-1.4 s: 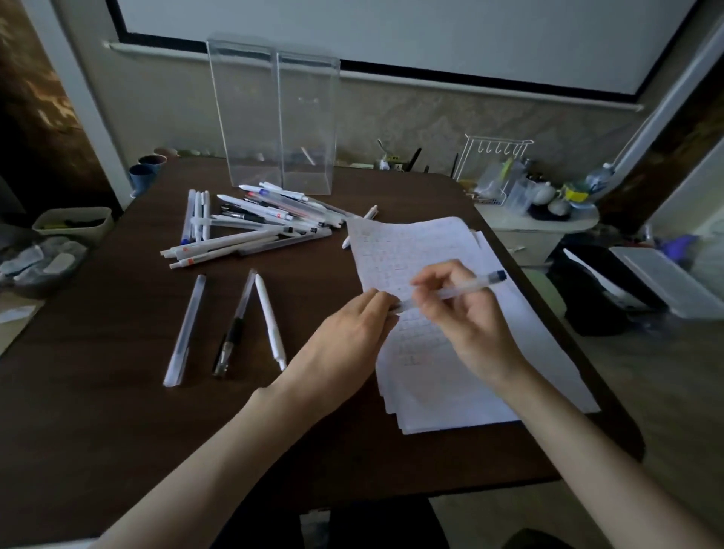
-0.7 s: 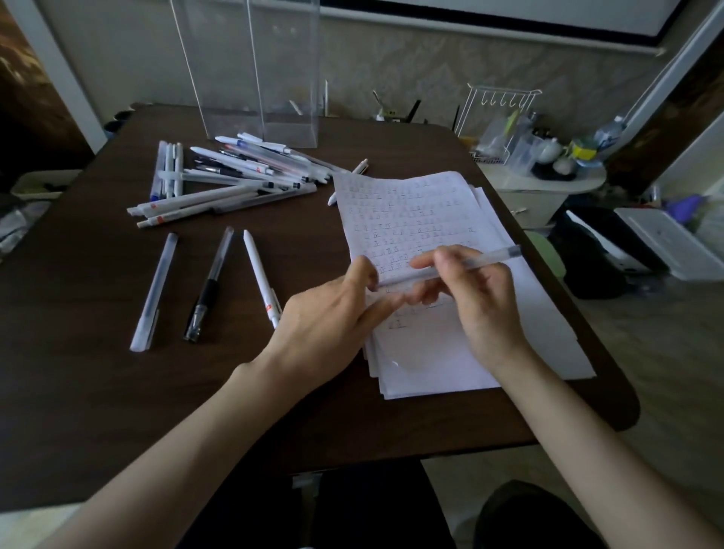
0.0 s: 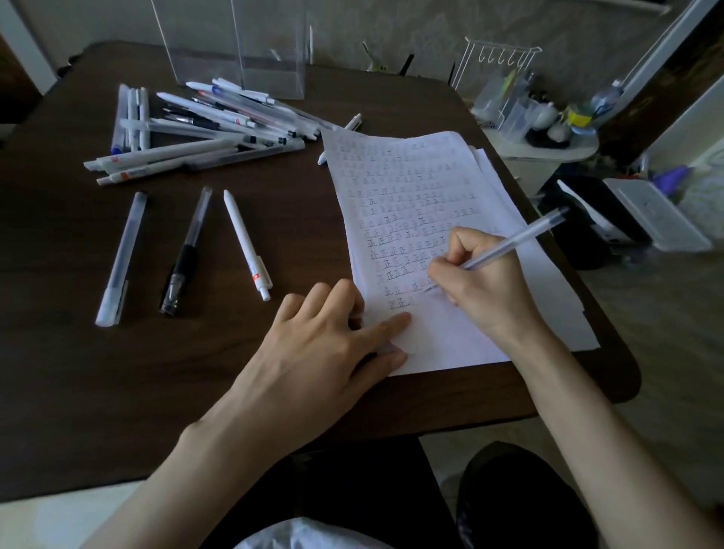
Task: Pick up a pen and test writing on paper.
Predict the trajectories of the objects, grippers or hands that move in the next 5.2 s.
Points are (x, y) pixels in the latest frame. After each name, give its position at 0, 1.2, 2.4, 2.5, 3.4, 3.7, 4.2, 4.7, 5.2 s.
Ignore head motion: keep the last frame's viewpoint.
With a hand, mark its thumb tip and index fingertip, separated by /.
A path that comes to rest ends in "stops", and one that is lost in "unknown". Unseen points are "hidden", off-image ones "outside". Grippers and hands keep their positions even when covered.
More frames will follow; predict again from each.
translucent capped pen with black end: (498, 249) (516, 248) (420, 258) (410, 248) (252, 268) (240, 274) (232, 275) stops
white click pen with red label: (342, 137) (342, 137) (342, 137) (342, 137) (339, 141) (342, 124) (412, 164) (565, 251) (505, 267)
white click pen with red label: (247, 246) (247, 246) (247, 246) (247, 246) (219, 187) (209, 175) (211, 177) (220, 234) (220, 234)
left hand: (397, 344)/(400, 309) (367, 321)/(383, 265) (350, 293)/(357, 275) (346, 285)/(353, 269) (310, 236)/(292, 194) (270, 211)/(273, 181) (290, 219)/(285, 206) (419, 341)/(408, 317) (401, 354)/(425, 324)
right hand: (427, 267)/(460, 276) (424, 240)/(461, 268) (379, 218)/(381, 269) (367, 215)/(376, 265) (352, 107)/(357, 123) (342, 108)/(349, 114) (351, 40)/(380, 78) (537, 197)/(504, 191) (428, 256)/(433, 266)

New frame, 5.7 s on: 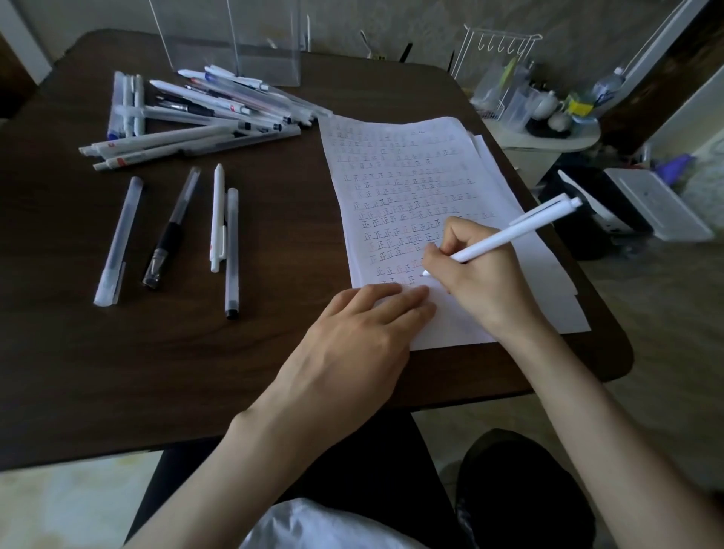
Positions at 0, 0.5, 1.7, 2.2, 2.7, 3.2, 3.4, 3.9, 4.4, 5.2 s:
white click pen with red label: (503, 235) (506, 234) (673, 512) hidden hidden hidden hidden hidden hidden hidden
translucent capped pen with black end: (244, 141) (244, 141) (244, 141) (244, 141) (244, 141) (244, 141) (224, 150) (335, 161) (428, 234) (487, 233)
left hand: (403, 333)/(423, 304) (425, 341)/(426, 307) outside (563, 511)/(580, 479) (409, 284)/(412, 250) (178, 206)/(191, 175) (178, 206)/(189, 177) (311, 214)/(312, 177) (381, 259)/(356, 273) (405, 323)/(416, 284)
right hand: (425, 246)/(456, 265) (431, 248)/(461, 263) (659, 454)/(668, 420) (610, 453)/(615, 437) (454, 220)/(441, 218) (245, 132)/(227, 123) (236, 133)/(233, 123) (334, 151)/(326, 153) (397, 227)/(377, 233) (420, 231)/(443, 249)

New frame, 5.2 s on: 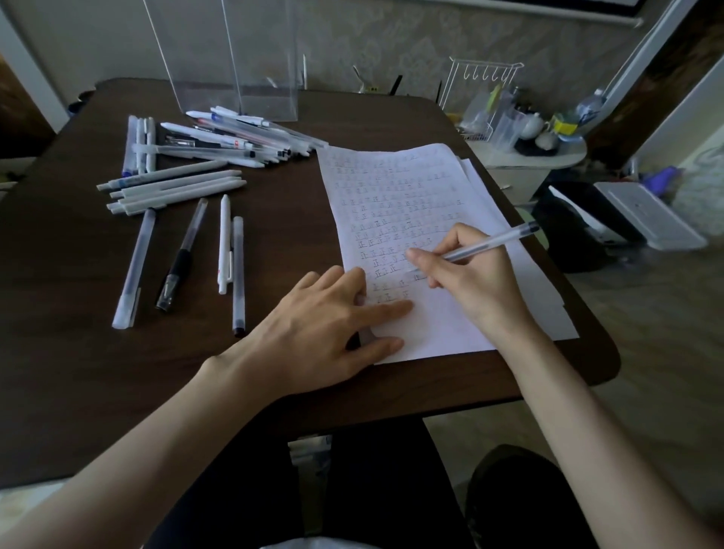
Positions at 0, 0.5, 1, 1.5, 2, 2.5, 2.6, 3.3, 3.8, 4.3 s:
translucent capped pen with black end: (239, 275) (239, 275) (239, 275) (239, 275) (239, 275) (239, 275) (239, 275) (239, 275) (230, 249) (264, 272)
translucent capped pen with black end: (473, 249) (482, 249) (483, 250) (485, 246) (455, 238) (442, 243) (439, 245) (289, 191) (251, 261) (261, 253)
white click pen with red label: (176, 185) (176, 185) (176, 185) (176, 185) (176, 185) (176, 185) (176, 185) (176, 185) (176, 185) (187, 172)
clear pen with black grip: (182, 256) (182, 256) (182, 256) (182, 256) (182, 256) (182, 256) (182, 256) (182, 256) (169, 219) (165, 221)
white click pen with red label: (224, 245) (224, 245) (224, 245) (224, 245) (224, 245) (224, 245) (224, 245) (224, 245) (211, 225) (217, 223)
left hand: (400, 335)/(409, 299) (396, 337)/(405, 297) (397, 338)/(406, 299) (400, 335)/(409, 294) (361, 283)/(346, 262) (365, 283)/(350, 287) (368, 285)/(354, 287) (288, 245)/(288, 224) (240, 273)/(223, 270) (251, 282)/(225, 265)
right hand: (411, 250)/(433, 266) (429, 257)/(451, 268) (431, 261)/(454, 271) (435, 259)/(459, 269) (417, 204)/(397, 252) (395, 212)/(402, 254) (386, 217)/(396, 259) (312, 160)/(309, 203) (196, 191)/(190, 186) (234, 153)/(230, 152)

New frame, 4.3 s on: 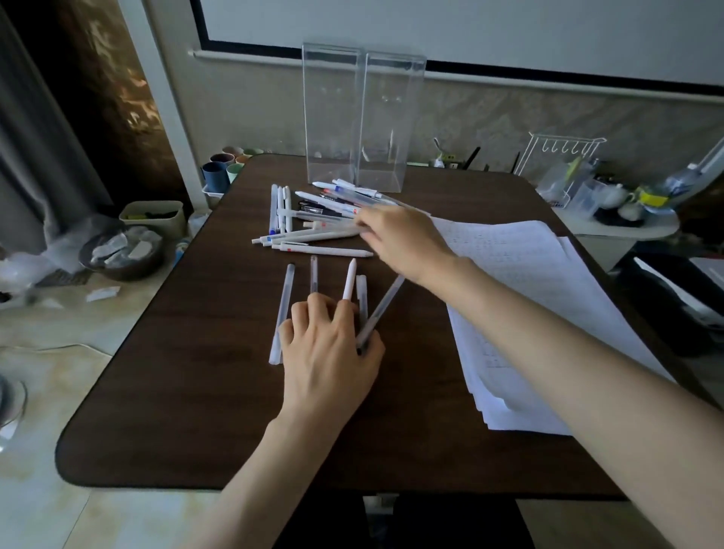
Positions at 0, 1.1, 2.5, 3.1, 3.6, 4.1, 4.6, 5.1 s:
translucent capped pen with black end: (380, 310) (431, 322) (431, 322) (431, 322) (431, 322) (431, 322) (431, 322) (378, 292)
white click pen with red label: (322, 235) (589, 305) (601, 320) (600, 319) (596, 320) (545, 348) (497, 343) (415, 314)
clear pen with black grip: (313, 277) (314, 304) stops
white click pen with red label: (350, 282) (357, 304) (357, 304) (357, 304) (357, 304) (357, 304) (357, 304) (364, 272)
left hand: (371, 336)/(350, 317) (490, 342)/(470, 324) (515, 409)/(527, 385) (517, 409)/(528, 386) (516, 408)/(527, 385) (512, 389)/(504, 344) (504, 405)/(506, 365) (409, 326)/(391, 275)
right hand: (365, 225)/(360, 223) (543, 293)/(558, 317) (526, 327)/(558, 344) (529, 331)/(563, 344) (525, 331)/(562, 346) (523, 322)/(518, 297) (500, 314)/(499, 286) (396, 276)/(406, 261)

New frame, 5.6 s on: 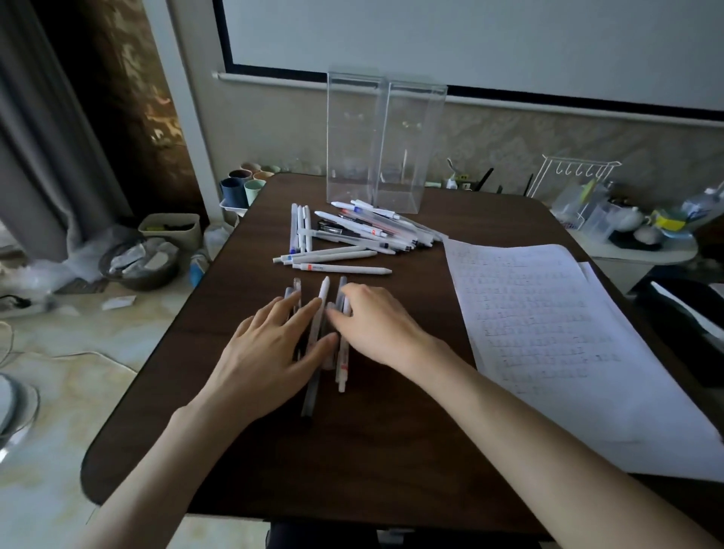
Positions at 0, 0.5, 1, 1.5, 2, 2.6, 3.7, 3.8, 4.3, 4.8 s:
white click pen with red label: (344, 345) (354, 345) (354, 345) (354, 345) (354, 345) (354, 345) (354, 345) (354, 345) (354, 345) (361, 303)
white click pen with red label: (343, 268) (350, 268) (521, 322) (593, 354) (664, 346) (653, 363) (655, 360) (664, 364) (551, 374) (410, 334)
frosted capped pen: (287, 294) (283, 299) (277, 337) stops
clear pen with black grip: (297, 291) (293, 290) (293, 326) stops
white click pen with red label: (320, 306) (301, 300) (304, 320) stops
left hand: (339, 336)/(323, 287) (339, 351)/(348, 307) (474, 400)/(470, 377) (533, 433)/(525, 412) (542, 415)/(514, 415) (576, 491)/(581, 439) (576, 489)/(585, 438) (574, 486)/(580, 436) (574, 472)/(570, 400) (452, 387)/(433, 349)
right hand: (328, 302)/(337, 311) (373, 262)/(367, 262) (489, 336)/(526, 341) (532, 353)/(579, 370) (623, 310)/(576, 332) (571, 361)/(610, 382) (576, 370)/(617, 384) (569, 360)/(602, 379) (558, 346)/(548, 318) (417, 299)/(395, 285)

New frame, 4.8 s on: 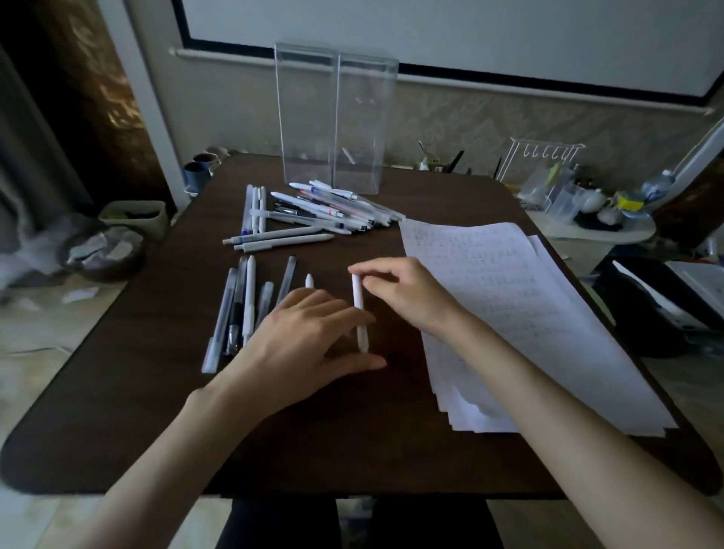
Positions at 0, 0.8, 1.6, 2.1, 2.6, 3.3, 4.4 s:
translucent capped pen with black end: (264, 308) (252, 288) (257, 335) stops
white click pen with red label: (309, 282) (283, 292) (278, 315) stops
white click pen with red label: (360, 311) (297, 321) (289, 313) stops
white click pen with blue label: (285, 241) (284, 238) (559, 320) (614, 333) (612, 336) (602, 333) (521, 355)
left hand: (387, 359)/(377, 325) (320, 325)/(329, 316) (486, 389)/(478, 380) (488, 419)/(515, 397) (493, 418)/(516, 396) (495, 415)/(516, 395) (518, 434)/(526, 374)
right hand: (365, 277)/(344, 263) (285, 232)/(289, 232) (481, 325)/(528, 336) (596, 287)/(538, 313) (537, 340)/(570, 353) (534, 340)/(558, 354) (527, 329)/(515, 306)

